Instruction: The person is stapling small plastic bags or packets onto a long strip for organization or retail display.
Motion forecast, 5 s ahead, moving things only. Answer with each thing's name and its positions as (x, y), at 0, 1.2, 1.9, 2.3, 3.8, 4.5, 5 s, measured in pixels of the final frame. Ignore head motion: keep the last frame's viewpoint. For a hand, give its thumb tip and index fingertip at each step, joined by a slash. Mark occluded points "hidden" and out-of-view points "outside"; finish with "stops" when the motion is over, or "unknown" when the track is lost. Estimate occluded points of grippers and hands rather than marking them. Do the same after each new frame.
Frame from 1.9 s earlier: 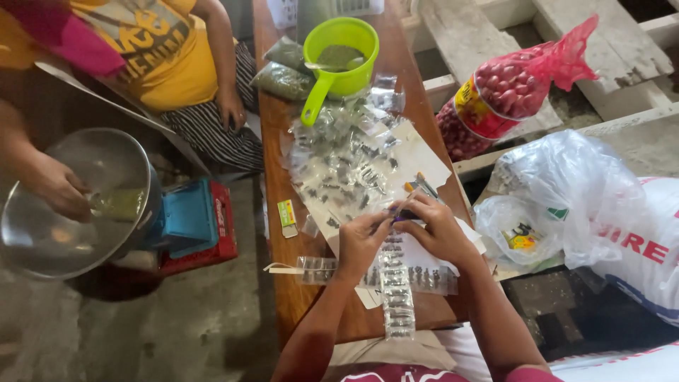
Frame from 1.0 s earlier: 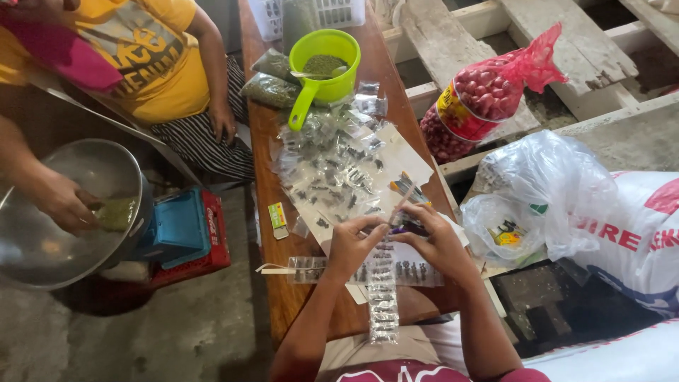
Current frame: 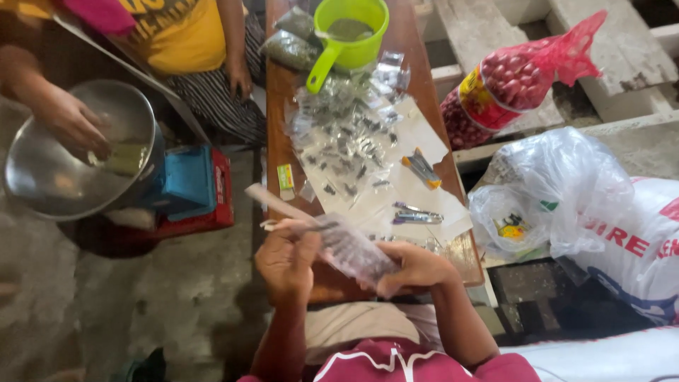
strip of small plastic packets: (350, 250) (359, 274) (355, 264) stops
strip of small plastic packets: (384, 244) (384, 244) (351, 240) (347, 235) (358, 241) (357, 249) (365, 238)
left hand: (318, 231)/(315, 230) (299, 280)/(293, 276) (331, 232)/(329, 230) (339, 227)/(339, 228) (303, 241)/(301, 232) (300, 247)/(295, 236) (316, 248)/(309, 235)
right hand: (379, 302)/(359, 270) (419, 280)/(405, 252) (362, 232)/(358, 225) (354, 231)/(354, 234) (422, 221)/(423, 190) (418, 264)/(420, 250) (448, 222)/(448, 215)

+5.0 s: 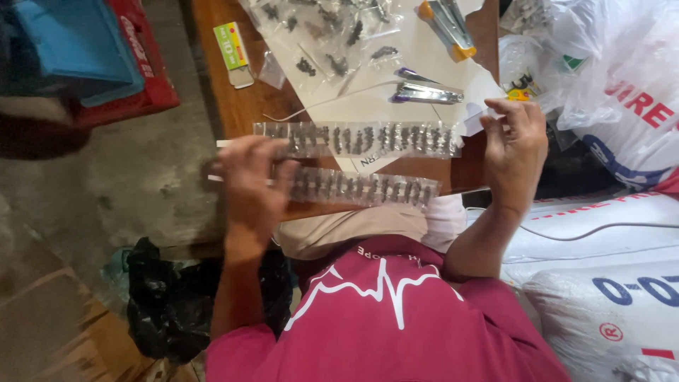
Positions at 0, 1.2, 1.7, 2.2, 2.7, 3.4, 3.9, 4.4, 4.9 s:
left hand: (296, 160)/(284, 143) (429, 156)/(447, 112) (430, 161)/(450, 115) (289, 206)/(290, 194) (288, 177)/(274, 150) (313, 178)/(286, 142) (303, 177)/(279, 145) (328, 177)/(305, 139) (348, 175)/(326, 136)
right hand: (486, 112)/(489, 101) (454, 156)/(473, 112) (458, 148)/(476, 106) (491, 83)/(491, 73) (506, 76)/(505, 68) (494, 78)/(495, 67) (491, 76)/(491, 70) (498, 79)/(495, 70) (497, 77)/(496, 72)

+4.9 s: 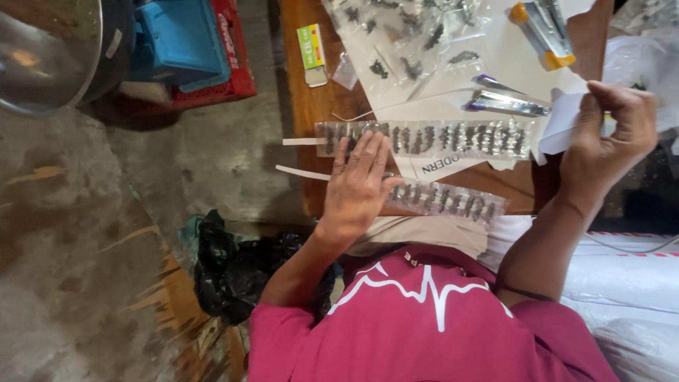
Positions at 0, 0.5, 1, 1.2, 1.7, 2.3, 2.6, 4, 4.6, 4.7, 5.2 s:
left hand: (405, 179)/(388, 139) (420, 185)/(406, 140) (446, 188)/(440, 141) (448, 187)/(441, 142) (468, 187)/(461, 142) (490, 187)/(489, 140) (489, 185)/(488, 140) (490, 153)/(512, 112) (489, 155)/(511, 119) (487, 155)/(512, 110) (491, 153)/(488, 139)
right hand: (593, 90)/(592, 85) (591, 94)/(592, 86) (592, 94)/(592, 89) (605, 94)/(604, 88) (615, 90)/(615, 87) (611, 91)/(614, 87) (611, 92)/(614, 86) (503, 157)/(542, 113) (512, 139)/(536, 115) stops

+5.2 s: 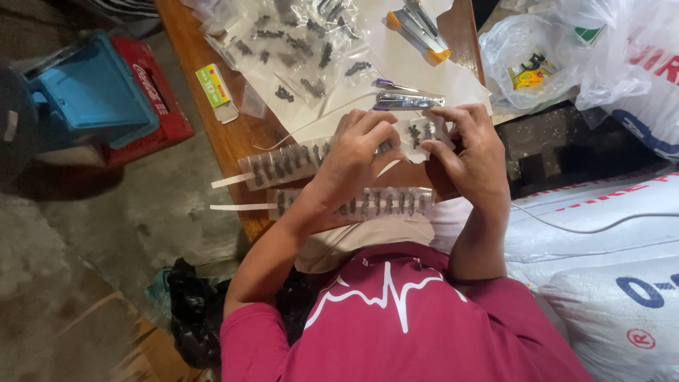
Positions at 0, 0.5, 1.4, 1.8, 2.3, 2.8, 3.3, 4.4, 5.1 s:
strip of small plastic packets: (333, 153) (320, 157) (303, 164) (295, 168) (312, 160) (330, 158) stops
left hand: (404, 155)/(395, 143) (389, 157)/(383, 153) (369, 158)/(363, 159) (365, 160)/(356, 161) (347, 153)/(356, 142) (394, 193)/(385, 146) (406, 198)/(399, 146) (425, 199)/(415, 140) (219, 195)/(213, 186)
right hand: (420, 143)/(433, 110) (408, 142)/(420, 98) (388, 141)/(385, 136) (353, 194)/(376, 123) (383, 148)/(405, 110) (401, 146)/(415, 109) (472, 99)/(487, 75) (503, 98)/(510, 69) (458, 99)/(495, 66)

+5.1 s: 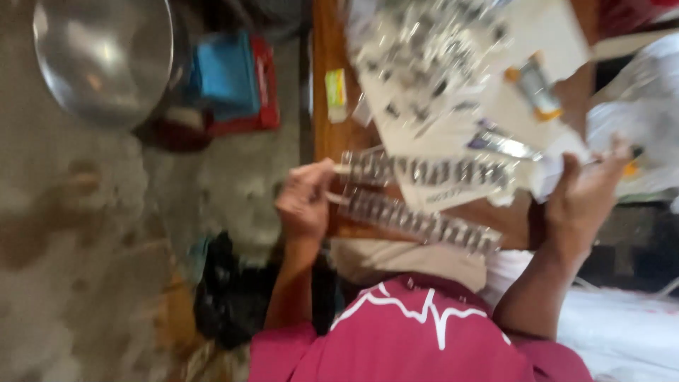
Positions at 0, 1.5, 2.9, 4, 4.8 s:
left hand: (330, 174)/(330, 164) (381, 207)/(366, 173) (409, 207)/(402, 175) (460, 221)/(455, 178) (470, 222)/(470, 178)
right hand: (574, 154)/(617, 135) (553, 165)/(586, 144) (561, 160)/(590, 142) (565, 162)/(595, 141) (568, 162)/(598, 140)

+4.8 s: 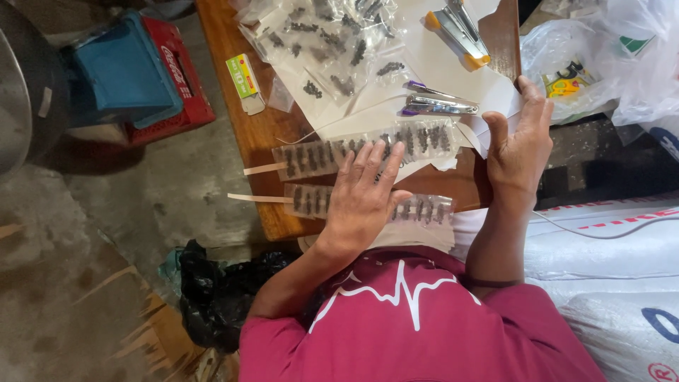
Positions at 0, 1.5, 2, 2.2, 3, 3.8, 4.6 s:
strip of small plastic packets: (368, 149) (368, 149) (361, 156) (367, 160) (372, 173) (318, 186) (302, 205)
left hand: (412, 192)/(401, 148) (443, 170)/(452, 133) (430, 167)/(452, 124) (439, 178)/(458, 139) (413, 213)/(407, 153) (365, 234)/(371, 229) (347, 260)/(343, 256)
right hand: (494, 114)/(524, 77) (483, 116)/(525, 79) (519, 120)/(539, 88) (534, 132)/(530, 119) (434, 183)/(454, 138) (379, 238)/(390, 213) (344, 264)/(353, 252)

